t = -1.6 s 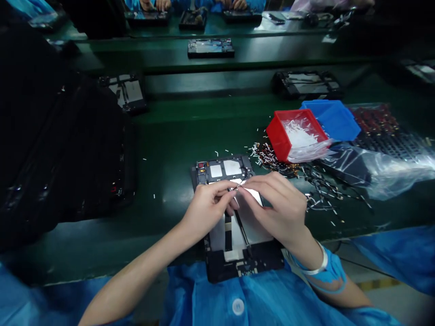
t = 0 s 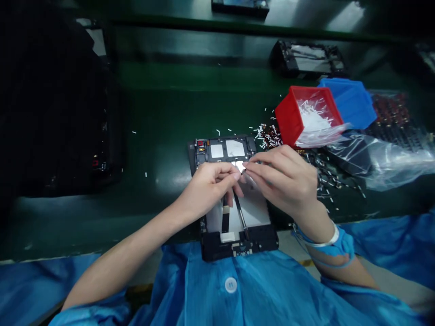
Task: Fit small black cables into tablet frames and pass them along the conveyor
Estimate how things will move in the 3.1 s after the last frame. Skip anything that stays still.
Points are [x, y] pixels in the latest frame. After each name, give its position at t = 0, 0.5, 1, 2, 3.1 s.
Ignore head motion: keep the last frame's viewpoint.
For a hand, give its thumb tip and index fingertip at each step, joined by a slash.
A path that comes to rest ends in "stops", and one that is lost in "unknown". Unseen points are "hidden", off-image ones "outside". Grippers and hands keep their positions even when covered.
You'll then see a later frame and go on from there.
small black cable: [243, 170] [211, 191] [207, 188] [211, 184] [209, 167]
left hand: [243, 173]/[245, 188] [179, 212]/[188, 197] [192, 216]/[198, 199] [191, 215]/[199, 197] [206, 221]/[211, 193]
right hand: [250, 168]/[244, 169] [204, 185]/[214, 179] [206, 177]/[211, 179] [210, 173]/[214, 176] [209, 170]/[210, 172]

